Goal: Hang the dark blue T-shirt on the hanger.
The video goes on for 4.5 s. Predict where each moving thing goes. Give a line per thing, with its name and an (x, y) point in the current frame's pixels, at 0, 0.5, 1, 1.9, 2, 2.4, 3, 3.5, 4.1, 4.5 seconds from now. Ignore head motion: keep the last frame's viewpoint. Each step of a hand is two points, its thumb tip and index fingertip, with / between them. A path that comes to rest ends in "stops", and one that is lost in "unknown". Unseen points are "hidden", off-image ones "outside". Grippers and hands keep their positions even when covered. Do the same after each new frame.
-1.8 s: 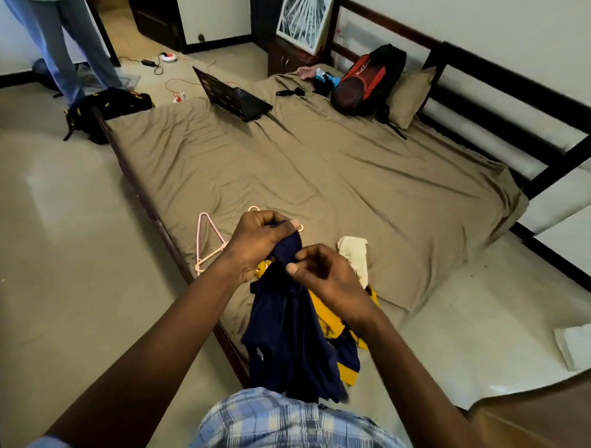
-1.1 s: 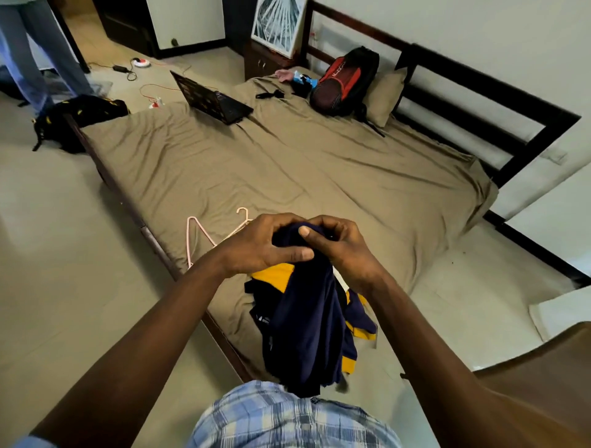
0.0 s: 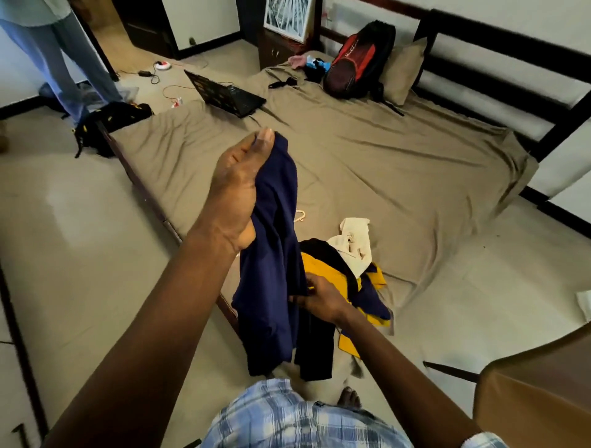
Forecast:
dark blue T-shirt: (271, 263) (241, 213) (276, 269) (339, 319) (352, 299) (318, 297) (299, 293) (292, 298) (322, 307) (303, 305)
right hand: (286, 299)/(289, 286) (329, 287)/(319, 303) (344, 268)/(339, 282) (365, 249)/(365, 235) (370, 235)/(373, 224) (354, 238)/(351, 257) (402, 240)/(399, 244) (387, 260)/(384, 266) (420, 264)/(413, 255) (436, 268)/(435, 262)

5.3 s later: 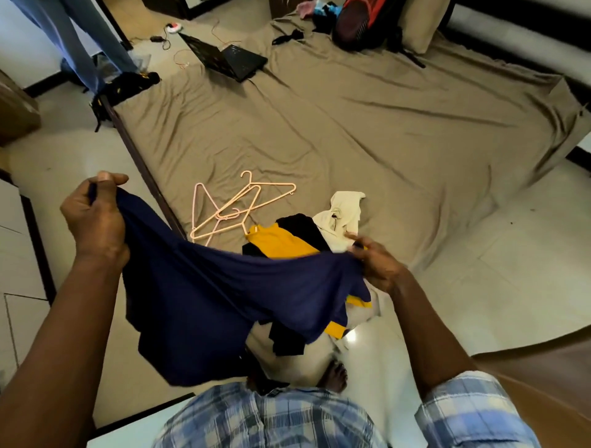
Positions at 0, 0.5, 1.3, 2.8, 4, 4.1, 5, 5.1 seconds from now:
dark blue T-shirt: (226, 296) (255, 302) (289, 277) (285, 249) (286, 265) (284, 264) (258, 286) (251, 281)
peach plastic hanger: (231, 213) (231, 213) (231, 213) (229, 210) (195, 299) (192, 309) (209, 296) (202, 291)
left hand: (106, 172)/(127, 177) (145, 184)/(158, 194) (218, 202)/(219, 201) (196, 226)/(194, 228) (188, 334)/(189, 333) (183, 345)/(185, 342) (208, 324)/(209, 324) (204, 318)/(205, 317)
right hand: (346, 251)/(343, 239) (360, 254)/(356, 248) (371, 194)/(371, 191) (258, 244)/(270, 231) (244, 285)/(250, 280) (244, 281)/(244, 282) (219, 278)/(216, 279) (215, 279)/(212, 279)

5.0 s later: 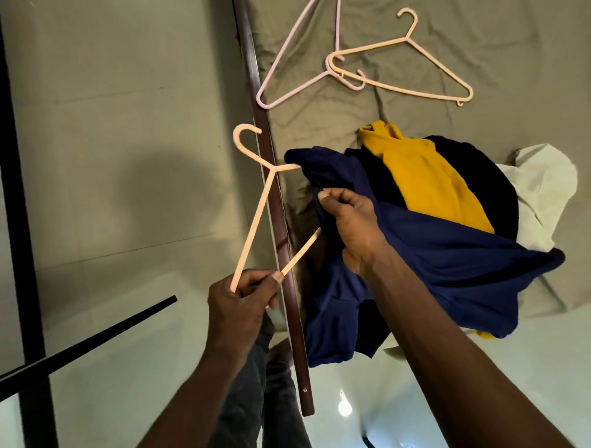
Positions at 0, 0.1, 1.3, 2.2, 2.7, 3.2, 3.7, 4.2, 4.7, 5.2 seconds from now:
dark blue T-shirt: (411, 263) (408, 249) (455, 258) (458, 240) (435, 218) (449, 209) (446, 189) (480, 143) (481, 136) (522, 172)
peach plastic hanger: (282, 214) (276, 201) (412, 183) (392, 177) (450, 163) (471, 175) (493, 155) (537, 119) (545, 120) (511, 45)
left hand: (277, 276)/(280, 277) (278, 266)/(281, 265) (422, 218)/(424, 220) (409, 202)/(414, 209) (455, 221)/(439, 223) (433, 267)/(478, 223) (429, 221)/(429, 227) (492, 225)/(491, 234) (457, 248)/(466, 253) (531, 42)/outside
right hand: (319, 196)/(317, 196) (319, 196)/(316, 196) (427, 259)/(425, 261) (425, 252)/(427, 255) (473, 230)/(485, 230) (487, 211)/(483, 213) (507, 188)/(492, 180) (556, 147)/(522, 144) (549, 154)/(542, 142) outside/(555, 112)

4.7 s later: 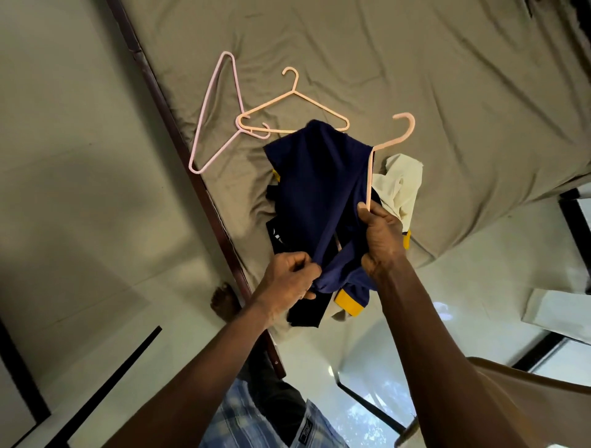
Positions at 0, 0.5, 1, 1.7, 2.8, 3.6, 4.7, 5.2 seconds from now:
dark blue T-shirt: (323, 203) (316, 242) (295, 391) outside hidden hidden hidden hidden
peach plastic hanger: (356, 185) (306, 188) (280, 409) hidden hidden hidden hidden hidden
left hand: (316, 271)/(310, 279) (295, 217)/(280, 181) (255, 378)/(237, 402) unknown
right hand: (355, 209)/(352, 201) (336, 208)/(326, 218) (354, 280)/(352, 310) unknown

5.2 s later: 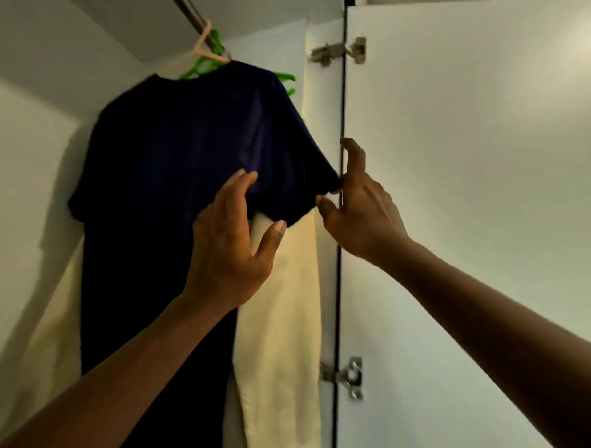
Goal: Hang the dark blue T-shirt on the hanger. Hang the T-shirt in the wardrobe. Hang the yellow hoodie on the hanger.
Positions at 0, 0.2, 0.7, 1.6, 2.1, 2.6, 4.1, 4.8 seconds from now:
left hand: (280, 220)/(252, 174) (382, 323)/(350, 264) unknown
right hand: (320, 199)/(345, 137) (422, 308)/(451, 225) unknown

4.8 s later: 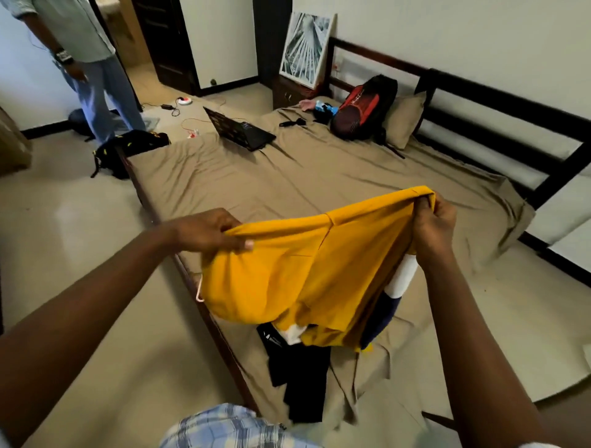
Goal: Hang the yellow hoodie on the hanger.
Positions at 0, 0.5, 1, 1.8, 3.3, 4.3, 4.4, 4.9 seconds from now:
pink plastic hanger: (199, 291) (199, 291) (199, 291) (199, 291) (218, 287) (265, 304) (271, 302) (276, 294)
yellow hoodie with white and navy panels: (337, 272) (387, 290) (425, 199) (330, 307) (315, 299) (317, 303) (315, 300) (321, 294)
left hand: (260, 241)/(247, 249) (303, 184)/(295, 181) (328, 70)/(332, 68) (224, 345)/(229, 324) (206, 324)/(211, 319) (244, 318)/(249, 327) (254, 315)/(261, 323) (262, 309)/(273, 317)
right hand: (423, 197)/(417, 211) (479, 234)/(475, 247) (537, 149)/(517, 152) (308, 387)/(308, 381) (274, 299)/(286, 284) (275, 287)/(273, 287) (278, 286)/(275, 285) (290, 294)/(296, 283)

